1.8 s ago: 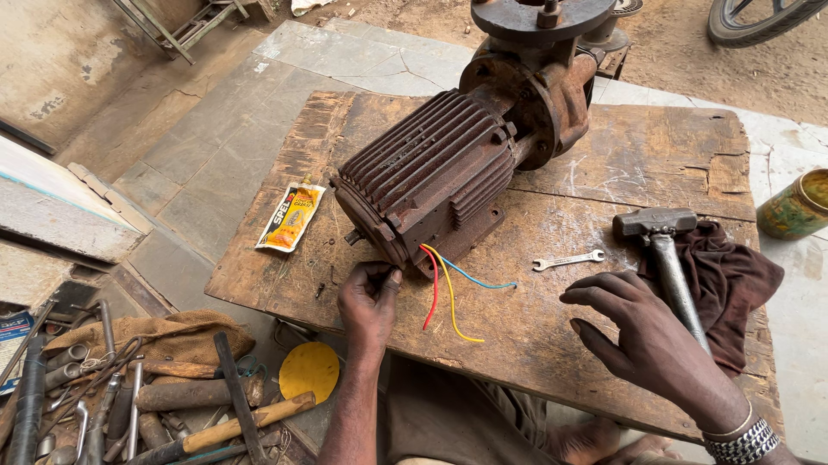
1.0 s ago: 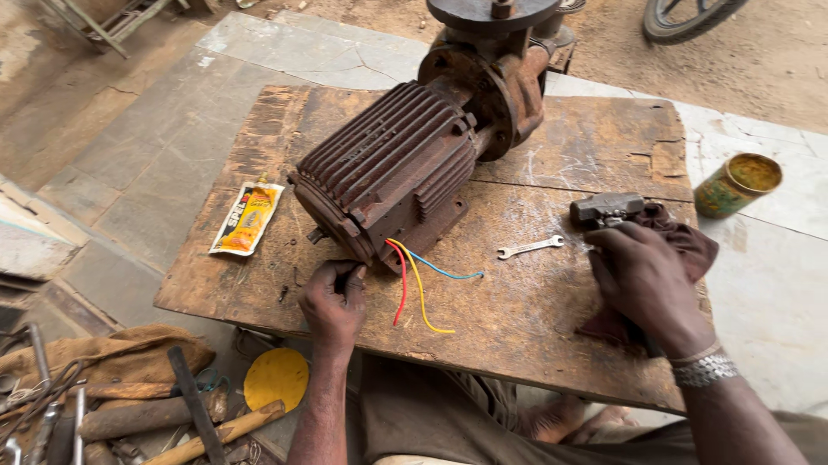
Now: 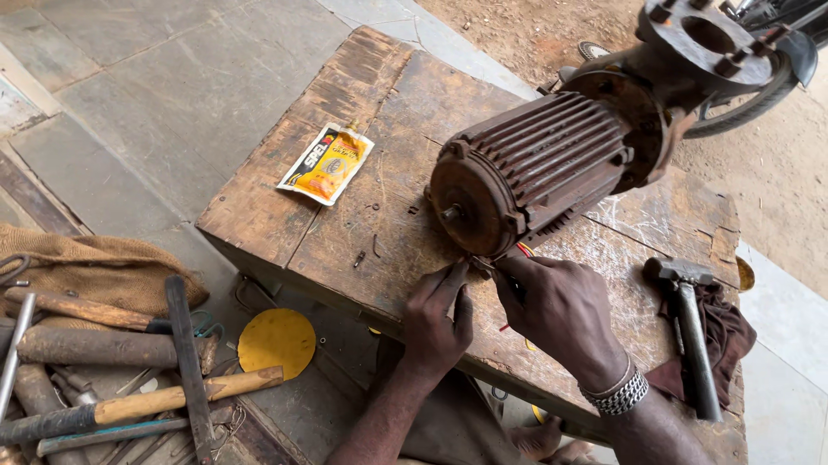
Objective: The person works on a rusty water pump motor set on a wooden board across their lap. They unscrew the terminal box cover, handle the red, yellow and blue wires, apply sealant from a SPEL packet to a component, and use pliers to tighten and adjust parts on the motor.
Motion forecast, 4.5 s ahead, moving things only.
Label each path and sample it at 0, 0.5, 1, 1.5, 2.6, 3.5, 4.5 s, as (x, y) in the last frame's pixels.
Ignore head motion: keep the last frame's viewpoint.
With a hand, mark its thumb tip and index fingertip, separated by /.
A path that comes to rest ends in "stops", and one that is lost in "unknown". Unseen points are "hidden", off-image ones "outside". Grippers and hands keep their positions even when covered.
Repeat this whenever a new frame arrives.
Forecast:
small silver open-ended spanner: (489, 267) (490, 266) (494, 278) (535, 273) (494, 275) (493, 261) (477, 260)
right hand: (496, 276)/(500, 271) (498, 261)/(517, 275) (497, 291)/(508, 289) (536, 281)/(558, 251) (498, 287)/(504, 281) (490, 265)/(513, 263) (478, 251)/(513, 268)

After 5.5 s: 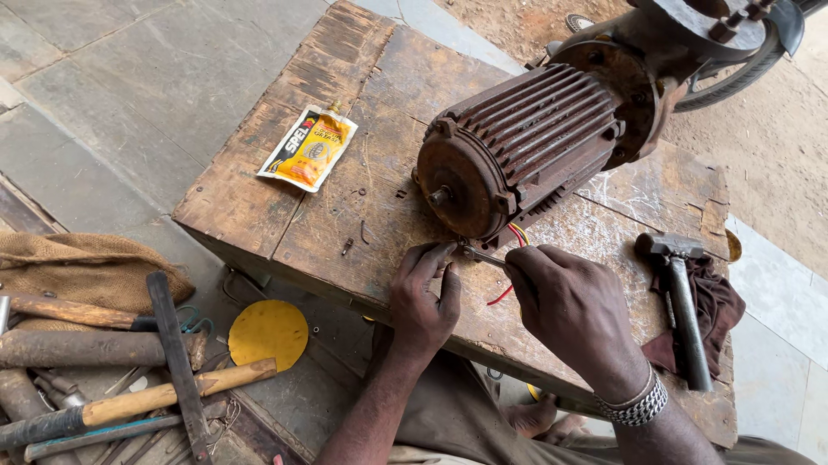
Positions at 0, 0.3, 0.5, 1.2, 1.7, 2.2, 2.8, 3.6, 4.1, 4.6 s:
rusty water pump motor: (574, 114) (574, 114) (574, 114) (574, 114) (574, 114) (574, 114) (530, 130) (588, 146) (614, 152) (626, 151)
small silver open-ended spanner: (492, 261) (485, 258) (490, 259) (488, 260) (481, 263) (531, 268) outside (792, 47) outside outside
left hand: (452, 267)/(450, 241) (453, 269)/(452, 241) (452, 271)/(452, 243) (449, 273)/(449, 245) (450, 273)/(447, 244) (424, 255)/(416, 230) (421, 143)/(400, 116) (450, 77)/(464, 54) (487, 87)/(496, 69) (514, 82)/(527, 60)
right hand: (506, 270)/(513, 264) (498, 273)/(503, 265) (504, 273)/(507, 263) (500, 275)/(504, 265) (492, 284)/(496, 273) (529, 304)/(539, 305) outside (793, 62)/(786, 71) outside/(827, 70) outside

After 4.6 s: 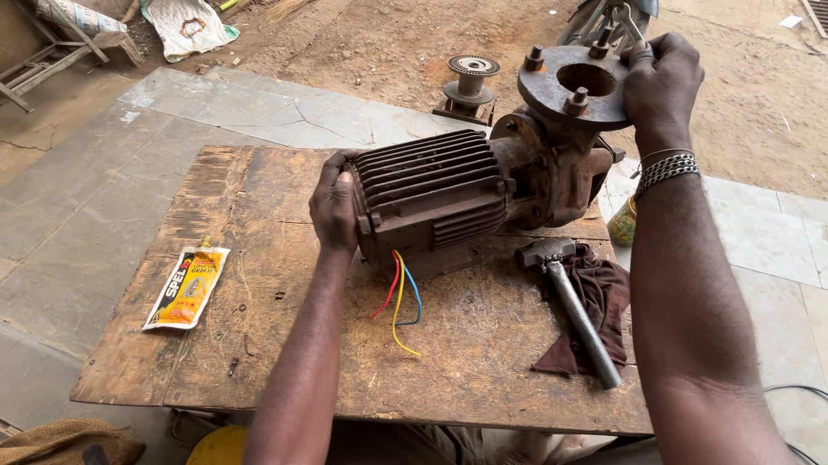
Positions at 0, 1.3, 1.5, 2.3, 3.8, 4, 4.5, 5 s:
small silver open-ended spanner: (633, 28) (412, 269) (412, 268) (401, 271) (403, 268) (404, 268) (404, 277) (405, 286)
left hand: (344, 166)/(354, 143) (406, 287)/(402, 268) (406, 288)/(403, 269) (402, 292)/(398, 270) (403, 284)/(401, 270) (403, 286)/(400, 269) stops
right hand: (639, 28)/(634, 48) (418, 266)/(423, 264) (418, 272)/(418, 256) (410, 253)/(415, 241) (406, 254)/(419, 259) (406, 252)/(421, 255) (384, 237)/(398, 234) (417, 299)/(418, 290)

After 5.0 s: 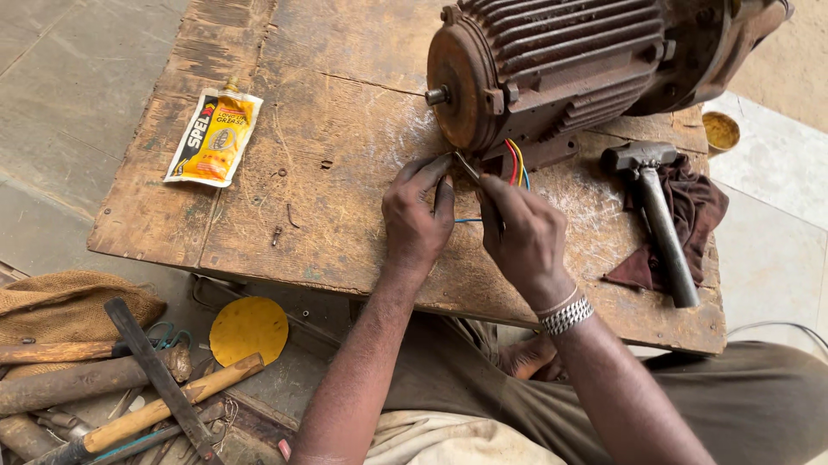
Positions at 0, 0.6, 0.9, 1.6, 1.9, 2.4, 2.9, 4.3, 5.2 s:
small silver open-ended spanner: (471, 173) (488, 173) (483, 155) (479, 171) (478, 177) (468, 207) (518, 206) (479, 193) (480, 174)
left hand: (448, 177)/(446, 158) (451, 175)/(448, 159) (455, 174)/(451, 156) (454, 184)/(455, 154) (458, 182)/(458, 157) (449, 171)/(446, 161) (454, 154)/(446, 150) (468, 162)/(463, 158) (464, 165)/(462, 159)
right hand: (482, 190)/(486, 180) (498, 189)/(499, 181) (493, 162)/(491, 146) (468, 142)/(477, 136) (486, 206)/(483, 198) (472, 225)/(480, 224) (519, 225)/(518, 223) (485, 209)/(491, 207) (479, 199)/(493, 207)

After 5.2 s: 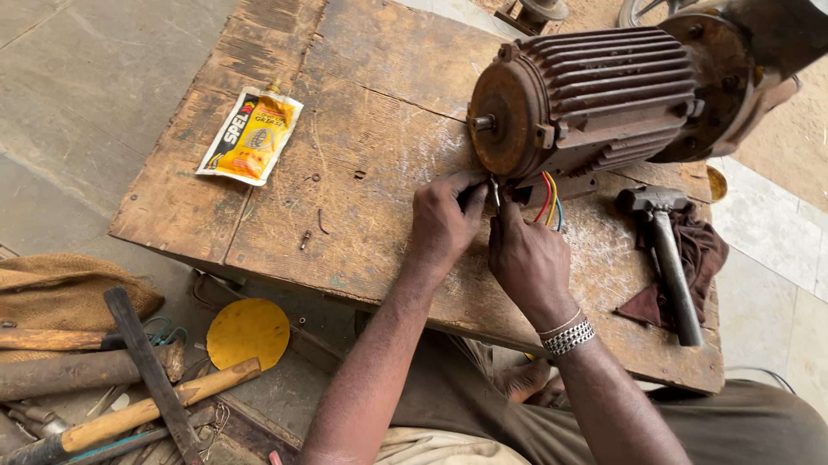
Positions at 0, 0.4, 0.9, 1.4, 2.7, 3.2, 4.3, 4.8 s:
small silver open-ended spanner: (497, 199) (506, 195) (498, 177) (500, 189) (495, 200) (504, 199) (509, 197) (498, 185)
right hand: (494, 223)/(506, 232) (517, 204)/(527, 219) (500, 179)/(522, 196) (506, 199)/(524, 217) (492, 226)/(509, 226) (516, 211)/(527, 231) (519, 204)/(533, 228) (509, 192)/(530, 210)

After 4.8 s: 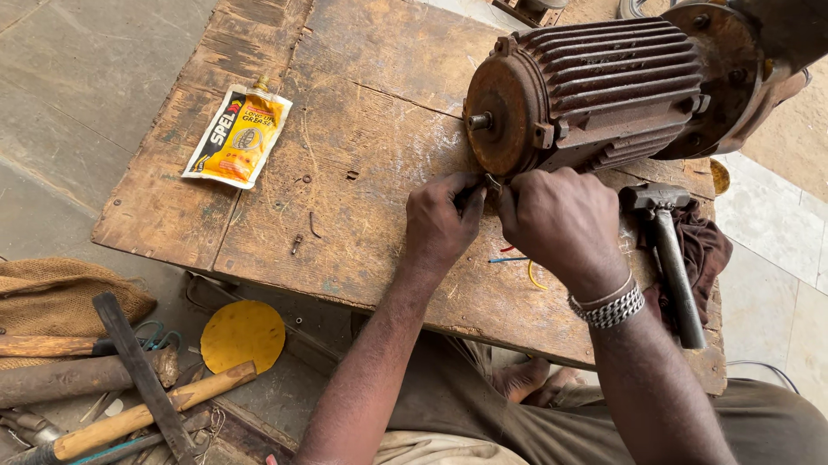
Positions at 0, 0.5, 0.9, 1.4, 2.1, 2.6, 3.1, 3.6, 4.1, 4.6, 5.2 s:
small silver open-ended spanner: (495, 183) (499, 209) (504, 188) (493, 203) (501, 191) (484, 218) (495, 190) (492, 187) (479, 209) (487, 183) (491, 207)
right hand: (507, 190)/(528, 208) (500, 233)/(515, 245) (518, 187)/(531, 204) (490, 225)/(504, 240) (514, 203)/(527, 216) (487, 246)/(501, 259) (508, 197)/(529, 221) (496, 197)/(514, 212) (481, 226)/(492, 234) (500, 189)/(516, 209) (493, 228)/(506, 241)

